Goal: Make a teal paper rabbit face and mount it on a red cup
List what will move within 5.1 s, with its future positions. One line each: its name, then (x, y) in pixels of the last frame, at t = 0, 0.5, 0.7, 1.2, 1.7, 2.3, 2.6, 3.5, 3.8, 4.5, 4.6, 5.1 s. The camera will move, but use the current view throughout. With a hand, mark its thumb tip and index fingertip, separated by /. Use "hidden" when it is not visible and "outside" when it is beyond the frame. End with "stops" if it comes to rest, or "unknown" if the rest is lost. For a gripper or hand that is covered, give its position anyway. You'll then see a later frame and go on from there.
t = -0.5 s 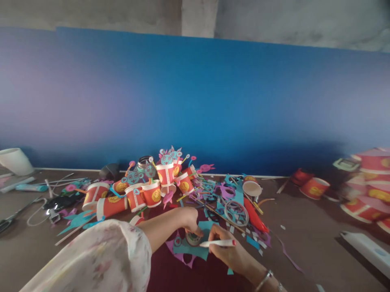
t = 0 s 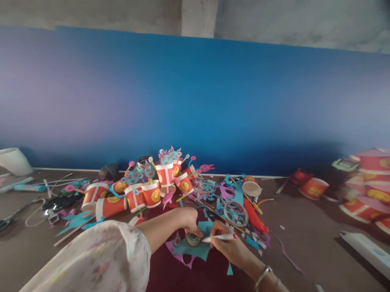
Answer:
white marker with red end: (221, 238) (220, 234) (221, 234) (225, 231) (224, 232) (226, 231) (226, 237) (220, 243) (221, 244) (219, 238) stops
small tape roll: (193, 238) (193, 238) (193, 238) (194, 238) (194, 238) (186, 244) (184, 257) (192, 245) stops
teal paper sheet: (205, 240) (205, 241) (205, 241) (207, 243) (207, 245) (206, 238) (206, 239) (206, 239) (206, 238) (205, 233) (204, 232) (205, 235)
left hand: (202, 239)/(190, 234) (202, 239)/(190, 233) (202, 238)/(190, 233) (201, 233)/(189, 234) (202, 242)/(194, 220) (186, 253)/(185, 238) (181, 271)/(186, 247) (190, 256)/(194, 233) (190, 257)/(195, 233) (185, 251)/(194, 229) (186, 250)/(193, 229) (192, 258)/(191, 228)
right hand: (215, 240)/(214, 243) (214, 236)/(214, 240) (214, 235)/(214, 239) (215, 225)/(213, 226) (215, 226)/(212, 225) (218, 224)/(216, 221) (215, 229)/(211, 221) (212, 238)/(205, 228) (212, 239)/(205, 229) (216, 237)/(206, 225) (217, 236)/(207, 224) (217, 238)/(208, 228)

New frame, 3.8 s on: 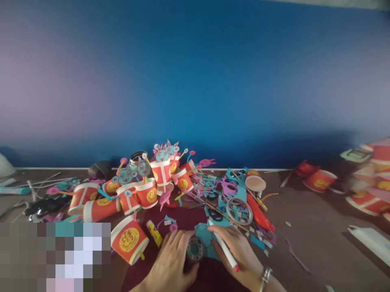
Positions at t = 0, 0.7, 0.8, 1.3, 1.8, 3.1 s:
white marker with red end: (224, 248) (223, 241) (221, 239) (222, 239) (222, 239) (220, 234)
teal paper sheet: (208, 241) (207, 237) (206, 236) (208, 239) (208, 238) (206, 233)
left hand: (191, 263)/(196, 236) (186, 257)/(194, 232) (186, 255)/(194, 232) (193, 263)/(191, 230) (191, 257)/(192, 229) (191, 256)/(191, 227)
right hand: (214, 242)/(206, 231) (219, 240)/(208, 227) (220, 239)/(208, 226) (220, 239)/(210, 229) (219, 240)/(210, 229) (218, 235)/(208, 223)

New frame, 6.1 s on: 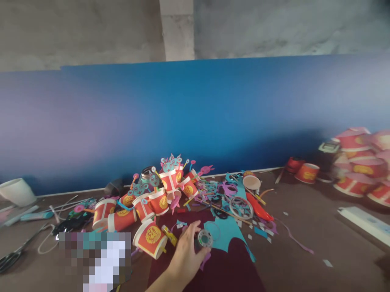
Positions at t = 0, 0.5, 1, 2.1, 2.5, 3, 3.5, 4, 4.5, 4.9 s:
white marker with red end: hidden hidden (250, 194) (217, 234) (216, 231) (203, 220) (206, 234) (218, 227) (230, 224) (232, 222)
small tape roll: (205, 239) (206, 239) (206, 239) (204, 240) (203, 240) (206, 241) (201, 241) (204, 240) (199, 226) (214, 242)
teal paper sheet: (224, 233) (224, 233) (224, 233) (226, 225) (227, 224) (222, 243) (229, 224) (222, 233) (216, 235) (222, 235)
purple paper scrap with round cutouts: (205, 259) (205, 259) (205, 259) (205, 259) (205, 259) (205, 259) (205, 259) (205, 259) (205, 259) (182, 247)
left hand: (205, 248)/(201, 223) (204, 249)/(201, 223) (204, 249)/(200, 223) (205, 250)/(201, 224) (205, 251)/(202, 224) (205, 251)/(199, 221) (206, 250)/(199, 221) (205, 251)/(200, 221) (198, 230)/(190, 213) (215, 251)/(210, 223)

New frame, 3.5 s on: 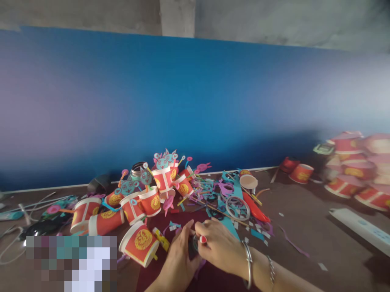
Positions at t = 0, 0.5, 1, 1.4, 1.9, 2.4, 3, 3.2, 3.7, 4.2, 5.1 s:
white marker with red end: (200, 238) (214, 232) (227, 228) (229, 226) (230, 225) (230, 226) (228, 225) (229, 225) (233, 226) (237, 238) (230, 243)
small tape roll: (194, 244) (198, 243) (194, 230) (209, 246) (218, 249) (217, 250) (217, 251) (217, 251) (217, 250) (217, 248) (214, 249)
teal paper sheet: (225, 227) (217, 236) (212, 240) (218, 240) (211, 230) (209, 230) (209, 227) (208, 228) (211, 232) (218, 231) (218, 229)
purple paper scrap with round cutouts: (199, 266) (199, 266) (199, 266) (174, 252) stops
left hand: (199, 254)/(193, 222) (198, 255)/(194, 222) (192, 234)/(184, 215) (209, 257)/(205, 226) (216, 261)/(216, 229) (214, 261)/(215, 231) (212, 265)/(212, 230) (213, 266)/(212, 230) (215, 269)/(212, 229) (216, 265)/(211, 228) (218, 262)/(213, 228)
right hand: (203, 240)/(199, 241) (209, 233)/(210, 237) (217, 224)/(212, 221) (221, 220)/(214, 218) (222, 222)/(215, 219) (222, 222)/(215, 218) (221, 221)/(214, 219) (221, 222)/(215, 220) (228, 225)/(222, 220) (228, 234)/(233, 246) (222, 241)/(226, 251)

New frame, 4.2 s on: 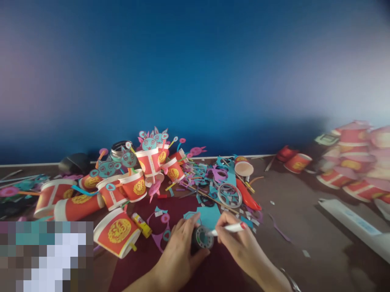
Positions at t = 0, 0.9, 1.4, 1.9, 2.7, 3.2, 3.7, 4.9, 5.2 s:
white marker with red end: (228, 230) (220, 234) (201, 222) (216, 253) (229, 219) (229, 224) (226, 213) (238, 229) (232, 224)
small tape roll: (204, 237) (201, 237) (199, 238) (199, 236) (196, 227) (183, 218) (171, 209) stops
teal paper sheet: (207, 219) (207, 218) (193, 217) (207, 218) (208, 230) (200, 233) (204, 231) (206, 222) (201, 223)
purple paper scrap with round cutouts: (160, 238) (160, 238) (160, 238) (160, 238) (160, 238) (177, 255) (158, 237) stops
left hand: (202, 252)/(200, 217) (204, 250)/(202, 217) (201, 248)/(202, 219) (201, 247)/(201, 217) (196, 232)/(189, 207) (171, 218)/(178, 200) (189, 257)/(201, 242) (187, 242)/(200, 227) (177, 250)/(196, 234)
right hand: (218, 225)/(222, 237) (210, 232)/(214, 242) (205, 229)/(202, 234) (214, 247)/(209, 252) (221, 214)/(212, 210) (219, 218)/(209, 213) (229, 209)/(214, 204) (226, 229)/(226, 220) (222, 230)/(219, 222)

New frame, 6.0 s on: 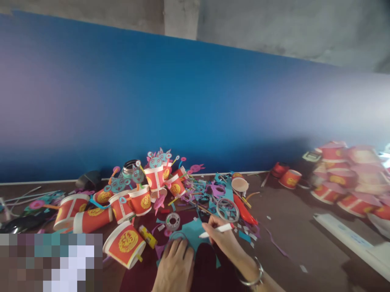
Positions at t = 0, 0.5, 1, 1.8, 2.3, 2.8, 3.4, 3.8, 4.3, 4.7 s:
right hand: (204, 226)/(210, 233) (201, 231)/(210, 237) (201, 233)/(209, 238) (198, 230)/(206, 236) (197, 229)/(206, 234) (202, 230)/(209, 235) (206, 228)/(212, 234) stops

